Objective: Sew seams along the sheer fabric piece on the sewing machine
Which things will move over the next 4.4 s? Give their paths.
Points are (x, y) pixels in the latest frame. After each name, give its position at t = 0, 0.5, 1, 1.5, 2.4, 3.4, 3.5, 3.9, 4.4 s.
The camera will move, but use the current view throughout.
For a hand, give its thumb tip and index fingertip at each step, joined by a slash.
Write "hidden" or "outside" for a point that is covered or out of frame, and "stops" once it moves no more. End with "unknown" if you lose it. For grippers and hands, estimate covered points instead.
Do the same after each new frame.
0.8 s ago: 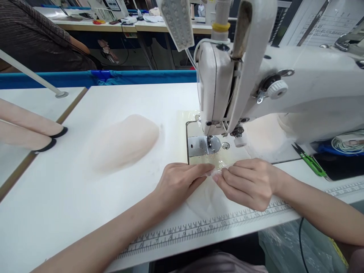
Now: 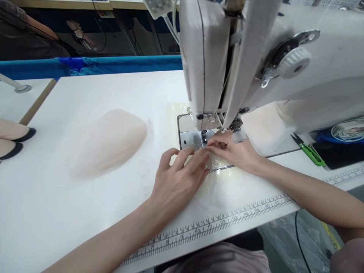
sheer pale pink fabric piece: (213, 173) (213, 164) (214, 163) (210, 155) (214, 159) (211, 163) (212, 164) (209, 161) (208, 153)
left hand: (205, 164)/(208, 157) (209, 165)/(209, 151) (210, 165)/(210, 148) (209, 161)/(209, 145) (207, 161)/(204, 158) (206, 177)/(214, 169) (205, 179)/(215, 168) (204, 179)/(212, 167) (200, 162)/(210, 151)
right hand: (209, 146)/(210, 147) (214, 149)/(213, 142) (216, 146)/(213, 141) (217, 143)/(213, 138) (221, 163)/(221, 157) (222, 166)/(222, 171) (221, 167)/(219, 172) (222, 166)/(219, 170) (221, 151)/(216, 155)

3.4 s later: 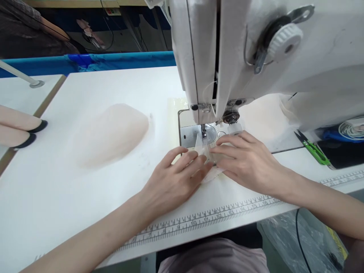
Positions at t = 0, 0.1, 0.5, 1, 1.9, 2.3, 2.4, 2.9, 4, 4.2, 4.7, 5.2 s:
sheer pale pink fabric piece: (209, 158) (210, 158) (207, 156) (207, 148) (208, 141) (206, 147) (206, 146) (206, 143) (204, 140) stops
left hand: (204, 171)/(212, 163) (203, 173)/(213, 163) (201, 173)/(210, 162) (198, 156)/(209, 146) (204, 138)/(203, 150) (201, 161)/(209, 153) (200, 161)/(209, 153) (199, 154)/(209, 146) (197, 146)/(205, 140) (197, 145)/(205, 139) (197, 144)/(204, 138) (200, 149)/(193, 145)
right hand: (220, 160)/(220, 166) (219, 162)/(217, 167) (220, 161)/(217, 165) (219, 146)/(214, 151) (210, 138)/(211, 138) (218, 151)/(211, 155) (218, 150)/(211, 154) (215, 146)/(210, 149) (214, 142)/(209, 143) (214, 141)/(208, 142) (215, 140)/(208, 141) (224, 142)/(211, 144)

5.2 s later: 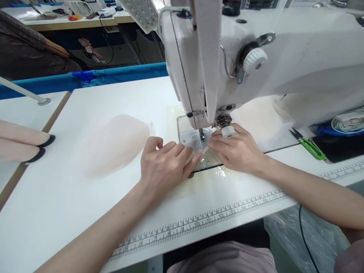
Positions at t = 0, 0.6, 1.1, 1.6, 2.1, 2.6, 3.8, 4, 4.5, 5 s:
sheer pale pink fabric piece: (200, 143) (204, 149) (205, 150) (205, 149) (206, 154) (204, 156) (204, 150) (203, 148) (204, 146) (203, 145)
left hand: (199, 152)/(192, 148) (202, 158)/(205, 146) (209, 165)/(207, 146) (209, 164)/(207, 144) (198, 163)/(204, 158) (201, 169)/(207, 156) (199, 163)/(206, 154) (198, 159)/(204, 148) (201, 161)/(205, 148) (204, 163)/(203, 146)
right hand: (221, 144)/(210, 147) (217, 146)/(209, 150) (217, 144)/(210, 141) (217, 145)/(209, 140) (209, 169)/(209, 153) (214, 157)/(212, 164) (214, 153)/(209, 157) (213, 152)/(208, 155) (213, 150)/(208, 151) (209, 151)/(208, 147)

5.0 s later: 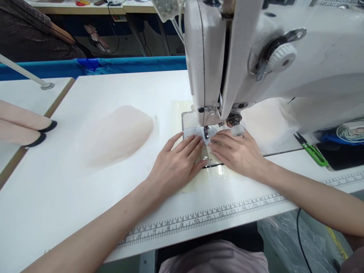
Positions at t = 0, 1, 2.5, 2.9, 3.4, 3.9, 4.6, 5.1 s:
sheer pale pink fabric piece: (207, 143) (199, 140) (212, 179) (210, 180) (209, 179) (210, 180) (211, 186) (214, 191)
left hand: (207, 160)/(207, 143) (214, 172)/(210, 159) (213, 166)/(206, 159) (209, 167)/(207, 166) (204, 160)/(210, 160) (205, 161)/(208, 162) (206, 164)/(209, 163) (213, 173)/(212, 180)
right hand: (214, 150)/(212, 146) (220, 150)/(207, 148) (208, 162)/(214, 165) (213, 161)/(211, 163) (214, 162)/(210, 157) (215, 164)/(208, 160) (223, 170)/(217, 176) (222, 168)/(221, 175)

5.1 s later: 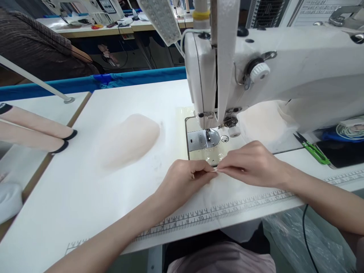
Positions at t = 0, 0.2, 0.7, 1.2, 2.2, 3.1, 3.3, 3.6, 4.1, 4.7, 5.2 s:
sheer pale pink fabric piece: (216, 188) (219, 183) (218, 167) (215, 160) (215, 154) (217, 148) (216, 145) (214, 152) (213, 152) (211, 146) (211, 146)
left hand: (215, 172)/(214, 179) (212, 169)/(213, 171) (216, 171)/(217, 161) (215, 166)/(214, 152) (216, 162)/(213, 146) (210, 145)/(213, 149) (209, 142)/(214, 151) (208, 158)/(216, 153) (209, 162)/(215, 153) (209, 156)/(211, 145) (210, 158)/(211, 147)
right hand: (223, 167)/(221, 173) (221, 161)/(221, 165) (219, 146)/(217, 150) (216, 148)/(214, 139) (219, 143)/(213, 135) (221, 145)/(221, 145) (219, 146)/(219, 147) (221, 151)/(219, 156) (223, 150)/(217, 155) (221, 147)/(212, 143) (219, 149)/(213, 145)

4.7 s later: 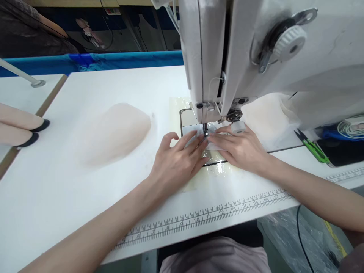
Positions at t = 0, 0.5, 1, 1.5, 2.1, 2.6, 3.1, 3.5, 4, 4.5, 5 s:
sheer pale pink fabric piece: (208, 143) (209, 142) (208, 140) (208, 138) (208, 138) (207, 142) (208, 142) (208, 141) (203, 137) (211, 142) (207, 146)
left hand: (206, 154)/(209, 141) (207, 156)/(208, 143) (207, 154)/(207, 141) (207, 154)/(208, 141) (205, 160)/(210, 142) (209, 157)/(209, 142) (211, 160)/(209, 142) (211, 160)/(210, 142) (202, 152)/(207, 149) (208, 143)/(207, 141) (203, 159)/(209, 149)
right hand: (219, 144)/(210, 139) (218, 146)/(211, 141) (217, 143)/(210, 137) (214, 146)/(210, 135) (232, 137)/(219, 137) (225, 146)/(211, 150) (224, 145)/(211, 143) (223, 146)/(212, 143) (216, 142)/(209, 143) (212, 141)/(210, 142) (214, 156)/(209, 151)

